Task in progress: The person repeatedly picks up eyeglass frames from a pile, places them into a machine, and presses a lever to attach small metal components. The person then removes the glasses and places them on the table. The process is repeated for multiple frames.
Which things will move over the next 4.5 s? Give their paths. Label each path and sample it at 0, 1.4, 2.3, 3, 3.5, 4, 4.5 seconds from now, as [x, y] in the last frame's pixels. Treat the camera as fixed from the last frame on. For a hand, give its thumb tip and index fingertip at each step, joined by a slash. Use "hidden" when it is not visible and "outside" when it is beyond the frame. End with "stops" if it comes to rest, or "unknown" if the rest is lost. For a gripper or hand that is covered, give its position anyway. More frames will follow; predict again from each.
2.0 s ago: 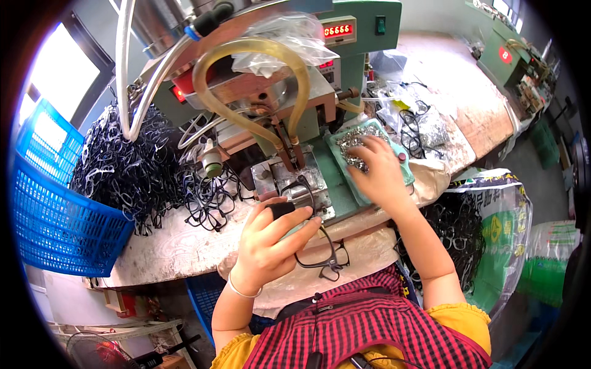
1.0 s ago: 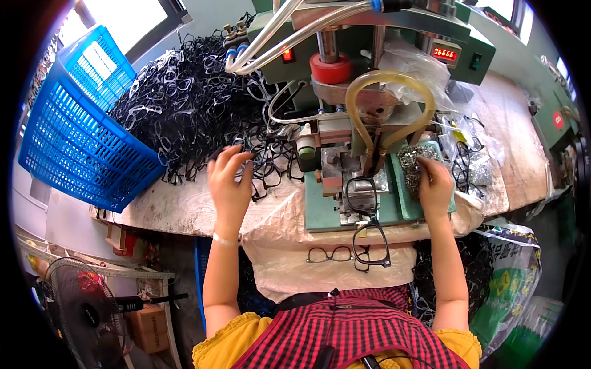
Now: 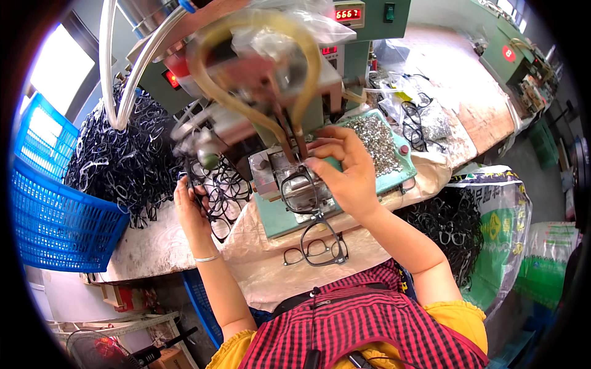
black eyeglass frame: [197, 189] hidden [312, 217] hidden hidden hidden hidden
black eyeglass frame: hidden hidden [196, 188] [313, 218] [319, 215] stops
left hand: [186, 182]/[189, 181] [185, 227]/[185, 221] [201, 192]/[203, 197] [313, 226]/[316, 218] [318, 231]/[317, 219] [210, 201]/[210, 194] [195, 190]/[197, 191]
right hand: [311, 163]/[320, 134] [388, 144]/[387, 137] [316, 161]/[316, 148] [346, 159]/[345, 143] [352, 147]/[350, 140] [353, 141]/[354, 135] [374, 167]/[373, 160]

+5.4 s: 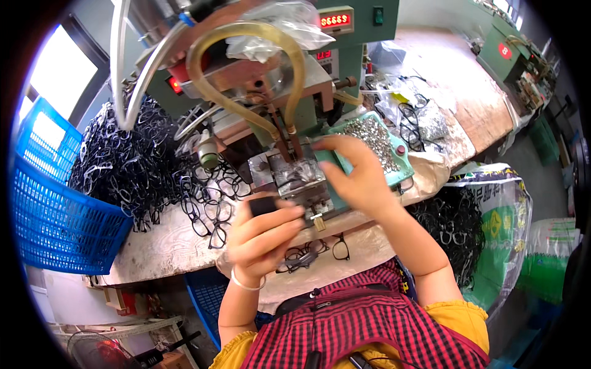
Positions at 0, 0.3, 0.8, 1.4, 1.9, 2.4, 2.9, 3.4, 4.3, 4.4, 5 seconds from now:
black eyeglass frame: [288, 224] [313, 213] [311, 215] [311, 215] [311, 215] hidden hidden hidden hidden hidden hidden
black eyeglass frame: hidden hidden hidden hidden [221, 193] [190, 171] [224, 197] [320, 210] [310, 213] stops
left hand: [298, 228]/[296, 226] [313, 220]/[316, 215] [178, 252]/[171, 239] [204, 213]/[205, 209] [226, 202]/[232, 201] [197, 177]/[202, 162] [231, 194]/[239, 197] [318, 224]/[319, 214] [190, 199]/[188, 204] [191, 196]/[189, 198] [216, 201]/[217, 195]
right hand: [326, 165]/[322, 147] [367, 156]/[369, 151] [387, 143]/[383, 139] [397, 165]/[397, 158] [315, 161]/[314, 152] [298, 167]/[309, 136] [309, 180]/[310, 139] [358, 159]/[358, 151] [373, 140]/[371, 135] [376, 140]/[374, 135] [313, 162]/[321, 142]

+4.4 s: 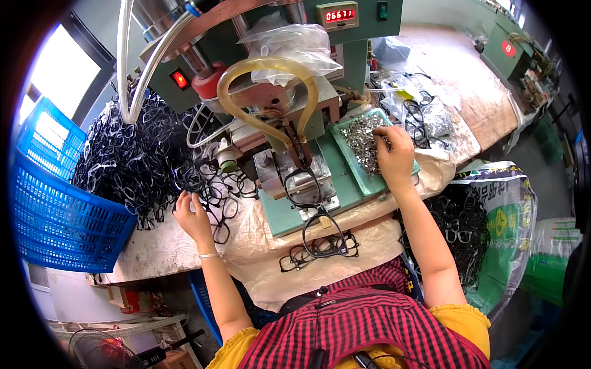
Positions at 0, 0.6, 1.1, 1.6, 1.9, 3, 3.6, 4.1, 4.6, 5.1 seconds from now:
black eyeglass frame: hidden [221, 195] [298, 220] [316, 212] [316, 212] [316, 212] hidden hidden hidden hidden
black eyeglass frame: hidden hidden [219, 220] [219, 220] [219, 220] [229, 201] [203, 176] [220, 184] [320, 211] [317, 211]
left hand: [194, 195]/[193, 197] [219, 200]/[221, 193] [311, 229]/[315, 224] [314, 222]/[324, 211] [272, 241]/[270, 231] [229, 201]/[230, 195] [212, 183]/[210, 166] [227, 185]/[231, 178] [320, 222]/[325, 213] [229, 201]/[220, 194]
right hand: [380, 137]/[379, 132] [318, 159]/[325, 138] [324, 166]/[318, 143] [378, 149]/[379, 145] [395, 146]/[393, 139] [316, 157]/[319, 137] [303, 162]/[311, 132] [306, 174]/[306, 138] [391, 179]/[397, 162] [382, 151]/[382, 147]

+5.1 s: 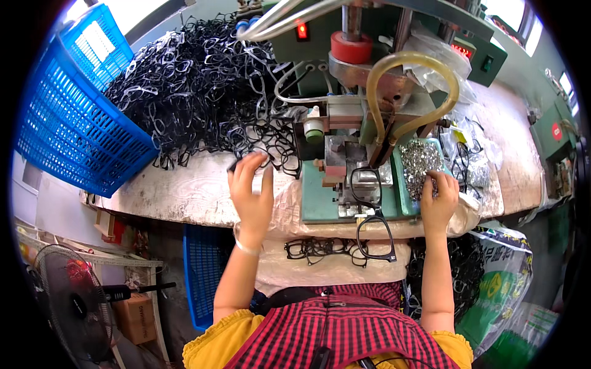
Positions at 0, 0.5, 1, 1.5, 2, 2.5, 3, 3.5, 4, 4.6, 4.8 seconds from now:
black eyeglass frame: hidden [249, 169] [242, 165] [318, 198] [370, 213] [369, 214] [369, 214] [369, 214] hidden hidden hidden
black eyeglass frame: hidden hidden hidden hidden hidden [256, 177] [239, 180] [257, 168] [308, 183] [372, 212] [371, 213]
left hand: [272, 171]/[266, 161] [259, 164]/[253, 166] [246, 169]/[244, 173] [336, 186]/[346, 187] [370, 223]/[376, 217] [213, 179]/[215, 168] [242, 183]/[239, 185] [258, 169]/[261, 166] [327, 181]/[333, 182] [369, 220]/[378, 212] [307, 225]/[311, 218]
right hand: [429, 178]/[430, 175] [442, 194]/[444, 189] [381, 161]/[394, 139] [384, 178]/[391, 152] [409, 173]/[411, 169] [428, 166]/[430, 162] [439, 191]/[441, 187] [381, 164]/[393, 145] [383, 179]/[387, 151] [401, 152]/[402, 148] [414, 167]/[416, 159]

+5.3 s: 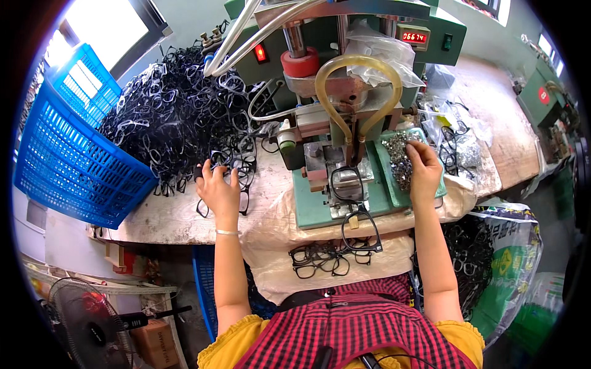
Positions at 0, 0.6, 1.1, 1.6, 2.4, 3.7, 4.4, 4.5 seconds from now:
black eyeglass frame: hidden [235, 173] [254, 226] [240, 164] [240, 166] [240, 164] [355, 210] [359, 209]
left hand: [232, 171]/[224, 170] [240, 166]/[241, 162] [240, 204]/[269, 215] [258, 141]/[268, 136] [238, 141]/[260, 143] [245, 142]/[261, 150] [362, 190]/[373, 206] [358, 198]/[373, 219]
right hand: [410, 147]/[410, 142] [369, 161]/[371, 150] [353, 165]/[367, 140] [403, 165]/[406, 158] [352, 165]/[368, 142] [356, 162]/[366, 134] [412, 173]/[415, 163] [412, 173]/[416, 167]

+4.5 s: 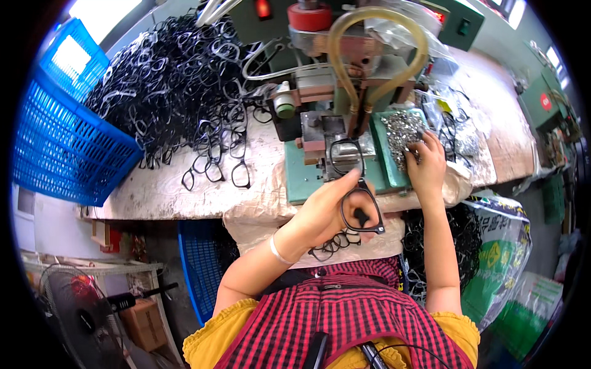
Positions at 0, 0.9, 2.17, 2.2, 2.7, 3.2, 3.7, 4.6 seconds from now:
black eyeglass frame: [240, 161] [240, 161] [308, 117] [312, 133] [350, 185] stops
black eyeglass frame: hidden hidden hidden hidden hidden hidden [202, 175] [228, 179]
left hand: [356, 173]/[371, 196] [387, 182]/[399, 201] [264, 129]/[254, 67] [269, 153]/[252, 69] [350, 193]/[351, 188] [357, 271]/[357, 265] [386, 311]/[391, 307] [219, 152]/[215, 146]
right hand: [409, 152]/[414, 147] [426, 145]/[424, 139] [357, 149]/[366, 116] [359, 154]/[366, 118] [411, 145]/[413, 143] [418, 140]/[418, 135] [405, 142]/[407, 135] [361, 136]/[378, 106]

